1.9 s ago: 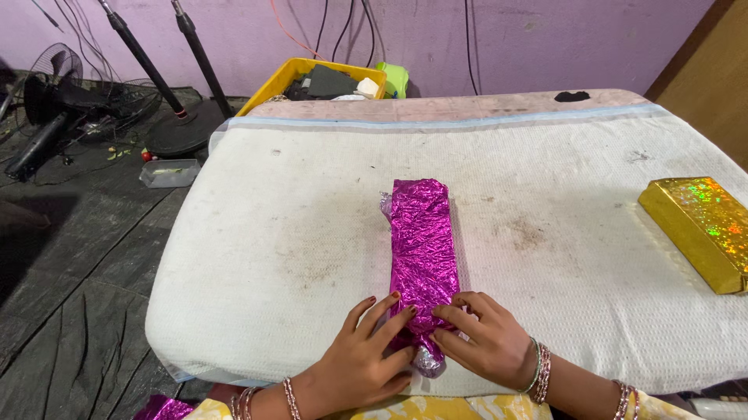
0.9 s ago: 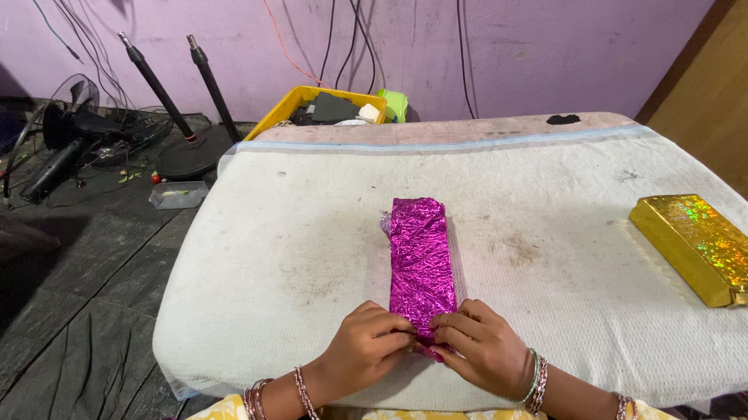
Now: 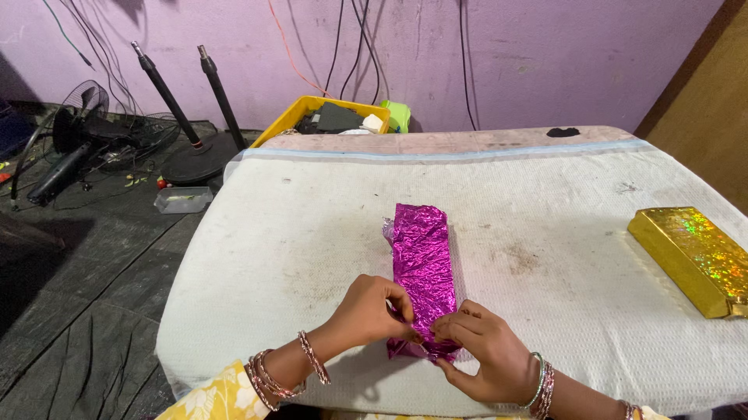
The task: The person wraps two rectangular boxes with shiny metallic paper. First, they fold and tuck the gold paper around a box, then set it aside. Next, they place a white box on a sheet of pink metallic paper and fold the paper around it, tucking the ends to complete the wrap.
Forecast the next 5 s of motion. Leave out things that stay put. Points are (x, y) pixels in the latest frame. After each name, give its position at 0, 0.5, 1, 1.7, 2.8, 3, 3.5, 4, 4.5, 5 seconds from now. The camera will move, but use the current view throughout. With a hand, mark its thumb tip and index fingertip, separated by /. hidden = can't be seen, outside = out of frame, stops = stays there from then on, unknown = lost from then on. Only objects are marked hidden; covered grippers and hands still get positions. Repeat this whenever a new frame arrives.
box wrapped in pink metallic paper: (422, 278) (422, 280) (421, 276) (421, 284) (423, 264) (426, 270) (435, 266) (458, 259) (452, 287) (448, 285)
left hand: (416, 336)/(405, 325) (419, 322)/(391, 292) (409, 303)/(398, 296) (424, 321)/(384, 272) (393, 295)/(413, 242) (398, 280)/(410, 260) (417, 283)/(403, 246) (468, 332)/(413, 257) (430, 267)/(420, 244) (425, 257)/(420, 236)
right hand: (442, 365)/(437, 338) (435, 371)/(436, 340) (435, 355)/(436, 336) (468, 293)/(461, 281) (519, 243)/(530, 214) (545, 228)/(547, 204) (545, 248)/(485, 243) (475, 294)/(500, 232) (484, 294)/(489, 235) (476, 259)/(484, 229)

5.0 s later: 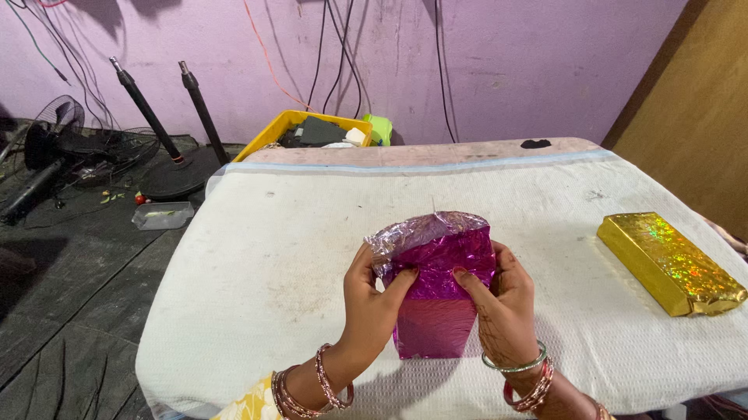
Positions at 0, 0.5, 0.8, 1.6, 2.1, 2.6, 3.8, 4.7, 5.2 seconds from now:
left hand: (413, 270)/(407, 250) (409, 263)/(410, 252) (410, 261)/(410, 252) (436, 302)/(438, 279) (456, 316)/(439, 274) (419, 287)/(418, 273) (426, 337)/(429, 327) (430, 305)/(439, 285) (428, 308)/(436, 285)
right hand: (462, 272)/(469, 242) (487, 243)/(488, 218) (464, 273)/(502, 221) (457, 266)/(488, 228) (471, 273)/(467, 261) (457, 299)/(451, 273) (451, 317)/(450, 284) (446, 306)/(449, 284) (441, 305)/(447, 282)

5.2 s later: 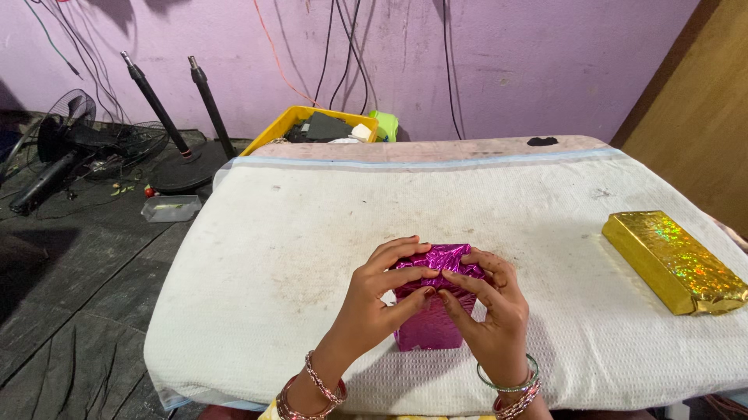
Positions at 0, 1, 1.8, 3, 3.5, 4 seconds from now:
left hand: (429, 298)/(436, 276) (435, 296)/(435, 275) (437, 298)/(437, 279) (436, 303)/(437, 283) (413, 311)/(373, 245) (432, 303)/(398, 258)
right hand: (441, 296)/(447, 273) (431, 306)/(448, 276) (454, 305)/(453, 280) (436, 311)/(451, 283) (471, 302)/(515, 250) (432, 329)/(470, 273)

